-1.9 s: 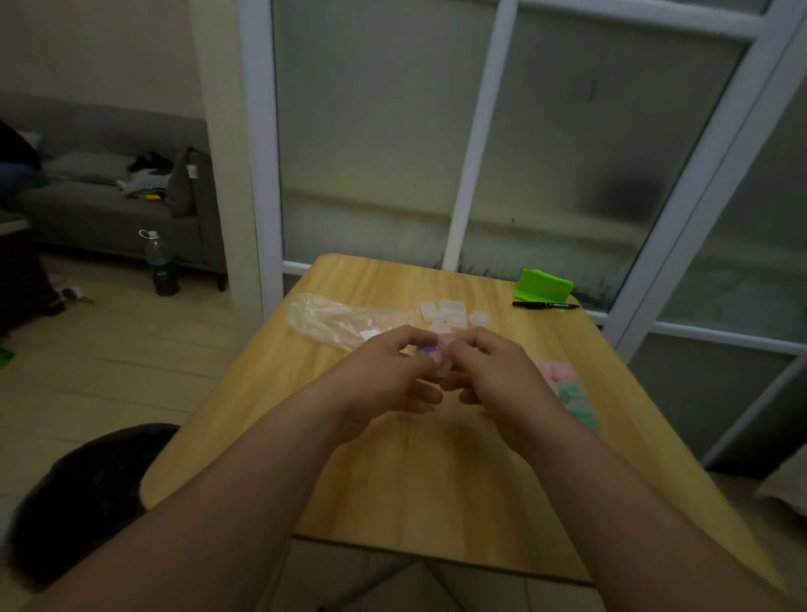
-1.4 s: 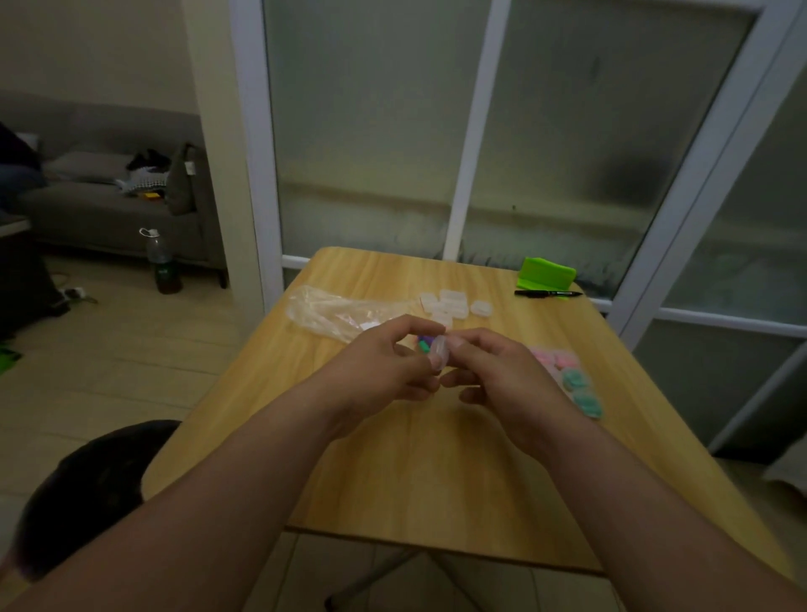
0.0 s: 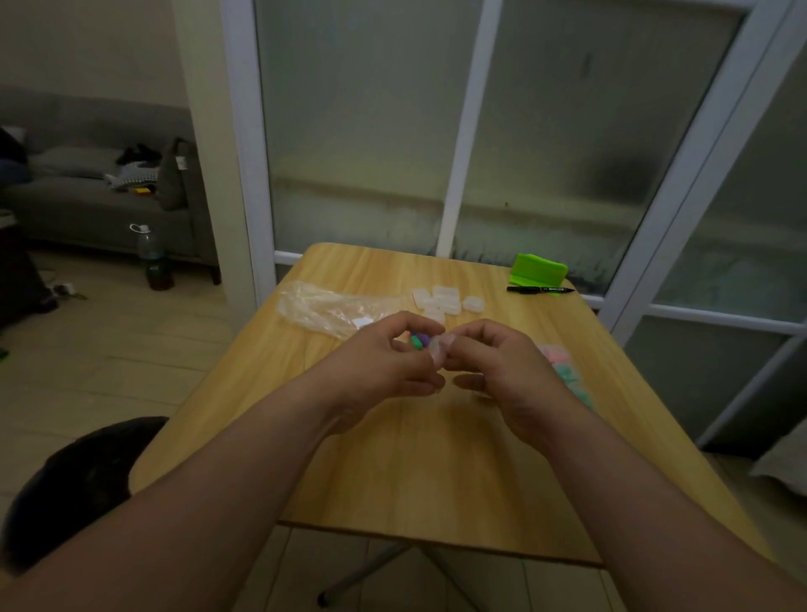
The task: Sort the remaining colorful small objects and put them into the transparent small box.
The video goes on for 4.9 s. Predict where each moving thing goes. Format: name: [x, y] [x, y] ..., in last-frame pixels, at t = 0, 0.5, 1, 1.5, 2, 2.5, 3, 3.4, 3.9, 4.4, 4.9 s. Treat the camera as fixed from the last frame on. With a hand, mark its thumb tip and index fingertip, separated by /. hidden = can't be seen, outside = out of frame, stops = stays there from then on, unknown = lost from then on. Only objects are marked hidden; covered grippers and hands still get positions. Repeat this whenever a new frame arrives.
small clear plastic box: [439, 350] [437, 350] [443, 348] [448, 379] [347, 322] [361, 320] [375, 330] [407, 346] [410, 339] [398, 330] [400, 327]
purple foam earplug: hidden hidden hidden hidden hidden hidden [467, 334] [455, 320] [408, 357] [398, 346] [400, 342]
left hand: [446, 359]/[444, 337] [440, 361]/[443, 342] [421, 354]/[435, 333] [459, 394]/[476, 376] [339, 294]/[375, 305] [355, 291]/[389, 305] [369, 298]/[403, 315] [399, 314]/[431, 333] [400, 311]/[435, 326] [387, 301]/[425, 316] [391, 298]/[427, 312]
right hand: [442, 340]/[443, 344] [437, 345]/[443, 350] [464, 338]/[454, 341] [449, 351]/[439, 359] [465, 330]/[458, 329] [428, 332]/[415, 318] [473, 327]/[469, 318] [463, 322]/[463, 319] [417, 359]/[419, 356] [467, 345]/[450, 341] [442, 338]/[434, 329]

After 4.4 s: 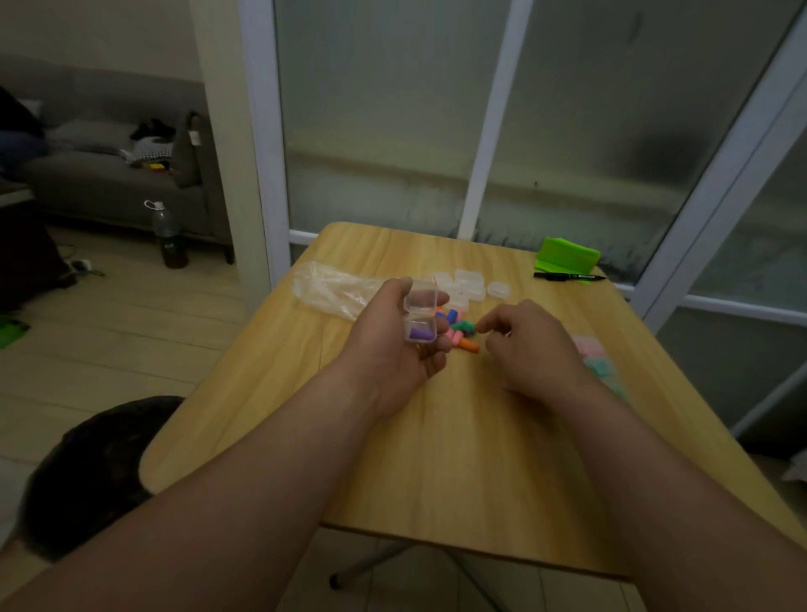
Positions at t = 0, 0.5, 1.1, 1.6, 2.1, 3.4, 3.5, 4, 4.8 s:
small clear plastic box: [421, 317] [424, 313] [422, 318] [424, 318] [427, 318] [432, 329] [430, 331] [455, 328] [501, 341]
purple foam earplug: hidden hidden hidden hidden [473, 288] [432, 333] [430, 333] hidden hidden
left hand: [411, 285]/[451, 302] [415, 281]/[454, 298] [413, 285]/[452, 303] [415, 286]/[453, 304] [420, 287]/[458, 303] [411, 278]/[467, 311] [409, 274]/[462, 309] [468, 339]/[485, 326] [465, 352]/[485, 354]
right hand: [493, 334]/[475, 329] [466, 326]/[458, 316] [465, 328]/[460, 318] [465, 324]/[465, 321] [474, 289]/[472, 284] [451, 316]/[443, 306] [434, 336]/[436, 325] [456, 348]/[462, 303] [453, 370]/[447, 338]

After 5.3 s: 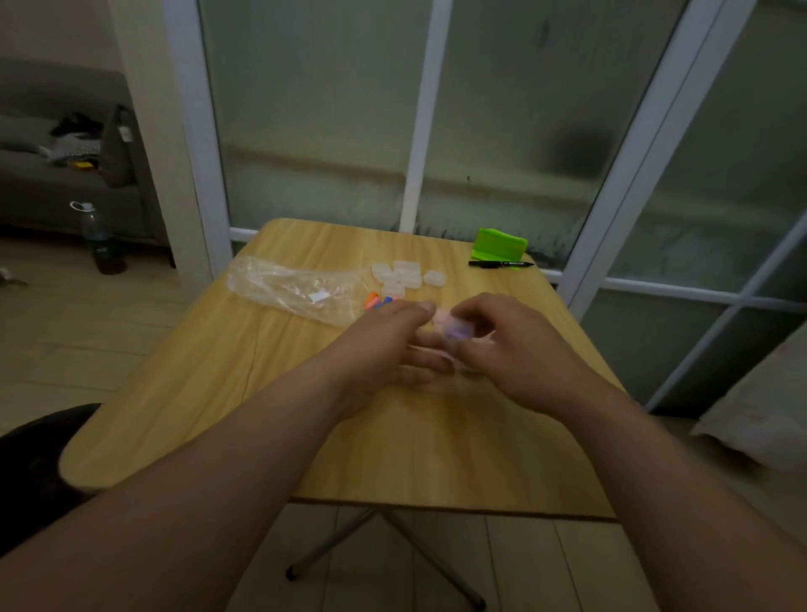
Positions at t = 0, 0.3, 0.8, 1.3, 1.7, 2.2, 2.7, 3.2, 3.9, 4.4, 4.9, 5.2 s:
small clear plastic box: [454, 327] [556, 340] [540, 389] stops
small clear plastic box: [434, 278] [434, 278] [434, 278] [434, 278] [434, 278] [434, 279] [436, 260] [395, 300] [405, 314] [404, 317] [403, 322] [397, 320]
purple foam earplug: [456, 333] [557, 344] [541, 394] [542, 397] hidden hidden hidden hidden hidden hidden hidden hidden
purple foam earplug: [456, 329] [557, 340] [541, 390] [542, 393] hidden hidden hidden hidden hidden hidden hidden hidden
left hand: [431, 306]/[443, 318] [420, 289]/[427, 299] [419, 293]/[424, 301] [347, 281]/[362, 279] [316, 243]/[325, 267] [337, 238]/[345, 239] [356, 250]/[366, 256] [395, 296]/[404, 295] [410, 319]/[414, 300] [404, 328]/[410, 313] [385, 325]/[399, 311] [390, 330]/[392, 314]
right hand: [449, 340]/[451, 314] [547, 353]/[547, 327] [533, 400]/[531, 372] [530, 359]/[536, 362] [465, 308]/[462, 311] [431, 279]/[433, 265] [431, 270]/[429, 262] [391, 303]/[394, 280] [406, 302]/[412, 308] [403, 312]/[412, 315] [417, 314]/[414, 311] [412, 306]/[407, 310]

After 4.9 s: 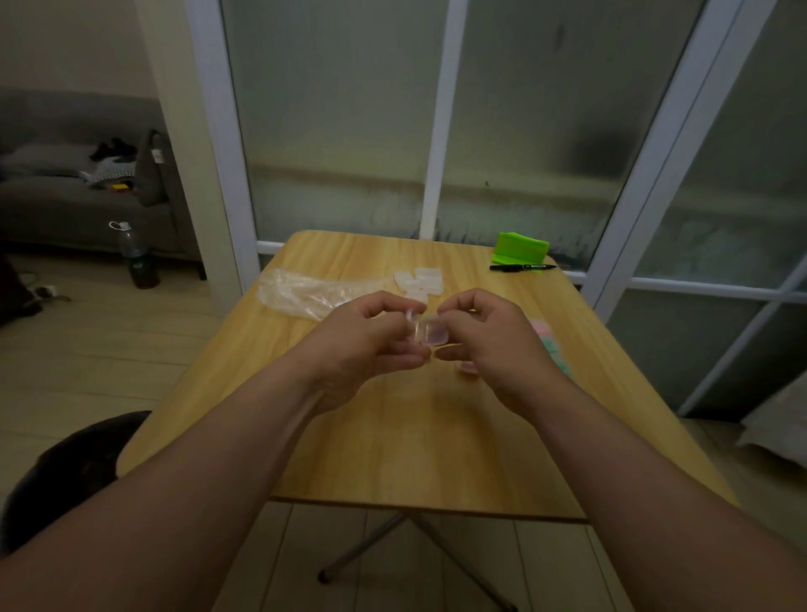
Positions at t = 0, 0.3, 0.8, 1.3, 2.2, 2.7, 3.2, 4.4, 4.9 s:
small clear plastic box: [427, 329] [423, 328] [372, 322] [346, 311] [388, 332] [385, 327] [350, 318] [382, 327] [389, 331]
pink foam earplug: [410, 333] [410, 333] [410, 333] [410, 333] [410, 324] [383, 346] [351, 333] [382, 341] [388, 345]
pink foam earplug: [404, 330] [404, 330] [404, 330] [404, 330] [404, 330] [404, 330] [404, 330] [389, 314] [387, 335]
left hand: [410, 332]/[423, 318] [415, 337]/[417, 321] [376, 284]/[398, 309] [327, 286]/[361, 296] [369, 307]/[406, 320] [373, 298]/[411, 313] [331, 288]/[369, 301] [364, 294]/[397, 312] [374, 297]/[413, 317]
right hand: [441, 320]/[438, 318] [436, 313]/[431, 317] [419, 274]/[409, 284] [415, 325]/[406, 312] [410, 325]/[415, 322] [383, 345]/[386, 340] [418, 320]/[405, 315] [396, 314]/[399, 313] [400, 317]/[397, 314]

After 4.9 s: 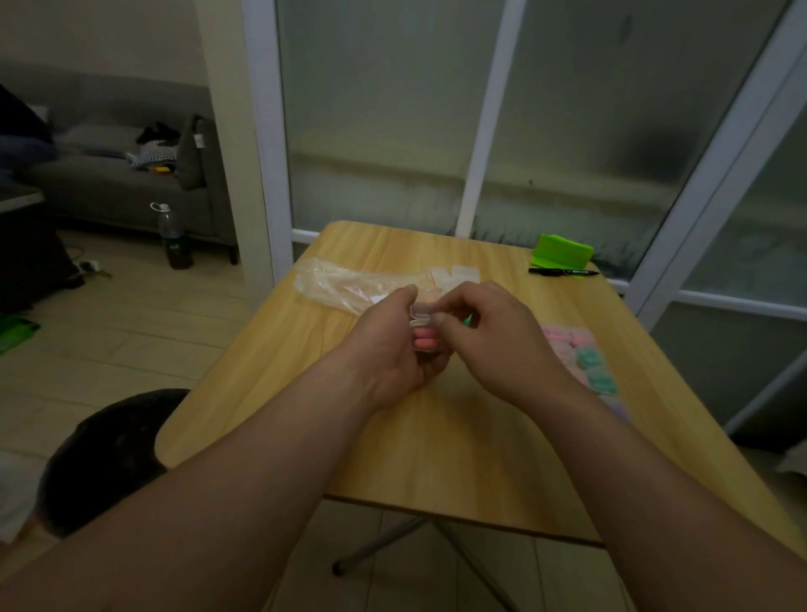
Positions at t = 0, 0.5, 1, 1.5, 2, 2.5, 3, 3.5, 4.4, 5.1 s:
small clear plastic box: [425, 329] [411, 330] [432, 331] [458, 329] [577, 379] [580, 405] [573, 409] stops
small clear plastic box: [468, 286] [468, 286] [468, 286] [468, 286] [468, 286] [468, 286] [468, 286] [471, 286] [467, 294] [468, 321]
pink foam earplug: [425, 343] [413, 337] [465, 352] [520, 367] [576, 384] [577, 410] [583, 412] hidden hidden hidden
pink foam earplug: [425, 333] [413, 330] [465, 345] [520, 361] [576, 377] [578, 403] [583, 405] hidden hidden hidden
left hand: [414, 293]/[452, 316] [401, 280]/[441, 314] [440, 328]/[453, 323] [470, 337]/[484, 333] [489, 316]/[495, 320] [496, 314]/[503, 320] [390, 255]/[412, 257] [378, 252]/[390, 252] [464, 290]/[468, 280] [471, 316]/[471, 307]
right hand: [440, 315]/[438, 312] [413, 335]/[417, 326] [435, 342]/[444, 289] [460, 350]/[449, 312] [573, 390]/[570, 365] [574, 409]/[572, 381] [510, 314]/[502, 310] [476, 292]/[465, 274] [472, 281]/[462, 294] [471, 303]/[466, 312]

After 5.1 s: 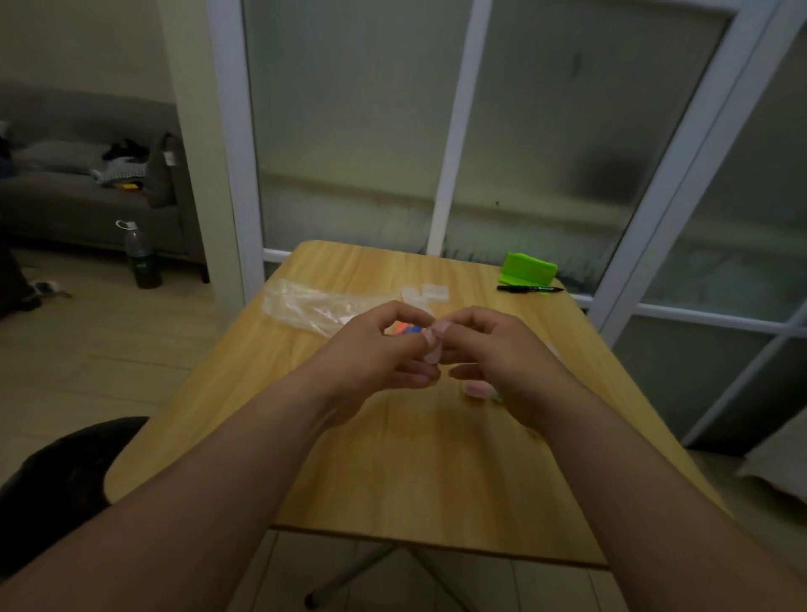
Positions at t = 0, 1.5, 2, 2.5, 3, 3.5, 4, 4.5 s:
small clear plastic box: [434, 342] [363, 334] [361, 335] [379, 340] [387, 343] [344, 315] [347, 309] [354, 315]
orange foam earplug: [429, 361] [429, 361] [426, 360] [418, 325] [384, 358] [347, 330] [350, 324] [356, 331]
clear plastic bag: [322, 309] [322, 309] [322, 309] [322, 309] [322, 309] [322, 309] [322, 309] [284, 319]
left hand: [436, 337]/[436, 328] [356, 300]/[394, 323] [354, 300]/[390, 322] [372, 305]/[408, 327] [385, 310]/[428, 331] [336, 282]/[374, 298] [336, 277]/[375, 293] [346, 282]/[383, 299]
right hand: [436, 324]/[432, 333] [453, 325]/[446, 325] [427, 354]/[424, 351] [421, 331]/[422, 323] [387, 357]/[383, 352] [434, 318]/[424, 314] [402, 318]/[400, 314] [418, 309]/[418, 296]

